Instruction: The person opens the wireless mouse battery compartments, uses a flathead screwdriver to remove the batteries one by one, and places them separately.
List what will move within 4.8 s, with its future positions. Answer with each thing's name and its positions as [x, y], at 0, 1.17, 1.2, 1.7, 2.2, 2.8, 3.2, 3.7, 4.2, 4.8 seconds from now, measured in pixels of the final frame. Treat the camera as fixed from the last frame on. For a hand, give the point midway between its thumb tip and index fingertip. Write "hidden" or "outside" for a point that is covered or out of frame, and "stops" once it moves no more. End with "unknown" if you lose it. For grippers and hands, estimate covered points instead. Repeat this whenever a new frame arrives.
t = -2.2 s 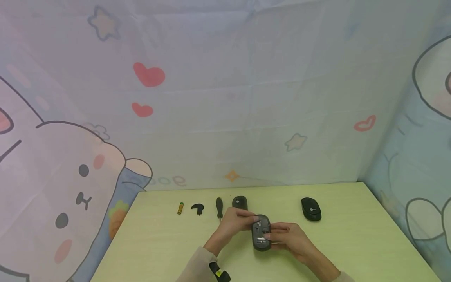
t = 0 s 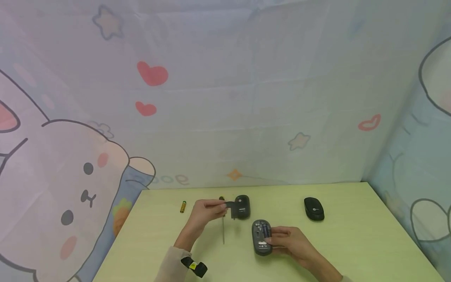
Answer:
black plastic battery cover: [233, 208] [209, 218] [208, 218] [202, 219] [200, 220] stops
left hand: [225, 201] [201, 211] [201, 211] [196, 213] [195, 213] [194, 215] [197, 207] [209, 205] [215, 202] [221, 198]

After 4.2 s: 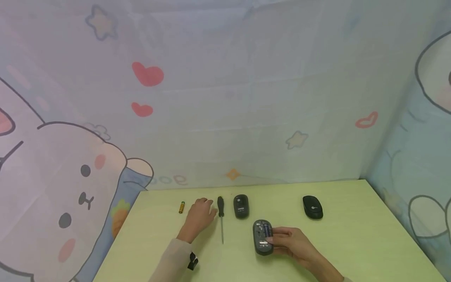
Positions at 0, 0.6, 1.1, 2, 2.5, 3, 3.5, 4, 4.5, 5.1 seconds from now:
screwdriver with black and yellow handle: [221, 213] [221, 213] [224, 207] [224, 198] [220, 195] [219, 201] [225, 197] [232, 193] [242, 191] [255, 197]
left hand: [214, 202] [220, 198] [223, 199] [222, 202] [221, 197] [221, 191] [224, 181] [230, 178] [238, 177] [253, 183]

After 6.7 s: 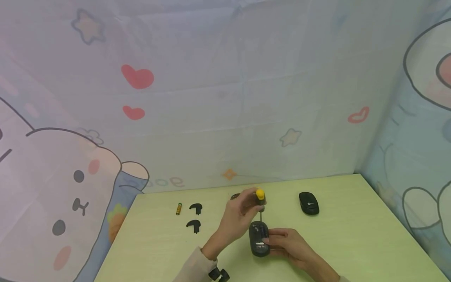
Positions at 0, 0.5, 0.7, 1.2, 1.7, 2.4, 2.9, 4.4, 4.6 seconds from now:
dark gray wireless mouse: [259, 239] [261, 241] [260, 244] [259, 243] [257, 244] [256, 248] [257, 250] [256, 245] [256, 245]
screwdriver with black and yellow handle: [261, 204] [264, 215] [263, 219] [262, 215] [256, 209] [246, 202] [244, 199] [248, 202] [248, 202]
purple battery: [262, 232] hidden hidden hidden hidden [259, 241] [260, 242] [259, 237] [259, 237]
left hand: [259, 196] [261, 210] [260, 214] [260, 211] [253, 202] [244, 191] [241, 186] [245, 190] [246, 192]

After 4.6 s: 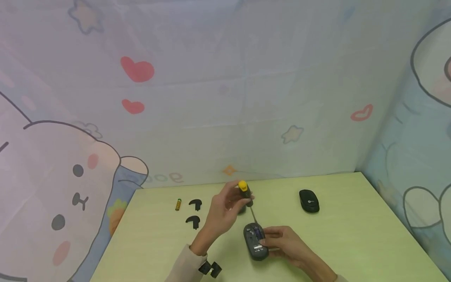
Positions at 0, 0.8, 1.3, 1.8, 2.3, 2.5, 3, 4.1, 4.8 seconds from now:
screwdriver with black and yellow handle: [248, 200] [249, 204] [251, 206] [243, 196] [234, 196] [233, 196] [233, 197] [225, 188] [219, 202]
left hand: [246, 190] [247, 196] [249, 197] [240, 185] [230, 181] [229, 181] [230, 185] [221, 175] [217, 188]

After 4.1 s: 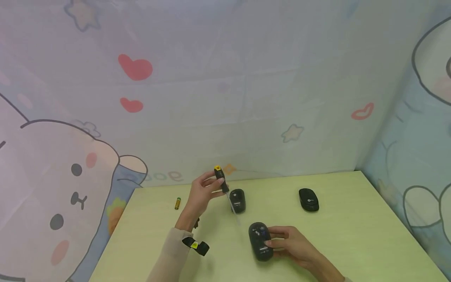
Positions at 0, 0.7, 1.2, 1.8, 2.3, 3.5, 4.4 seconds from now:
screwdriver with black and yellow handle: [224, 187] [219, 201] [218, 206] [221, 210] stops
left hand: [221, 174] [216, 188] [216, 194] [219, 197] [219, 198] [219, 198] [237, 202]

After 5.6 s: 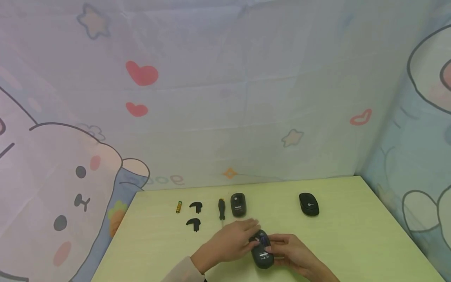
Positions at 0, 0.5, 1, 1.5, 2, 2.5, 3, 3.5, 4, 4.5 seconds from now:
purple battery: [264, 240] [264, 242] [265, 241] [263, 242] [263, 240] [261, 238] [248, 225] [230, 220] [213, 214] [202, 214]
left hand: [256, 228] [258, 230] [259, 231] [259, 232] [260, 232] [261, 230] [244, 215] [228, 209] [213, 205] [201, 205]

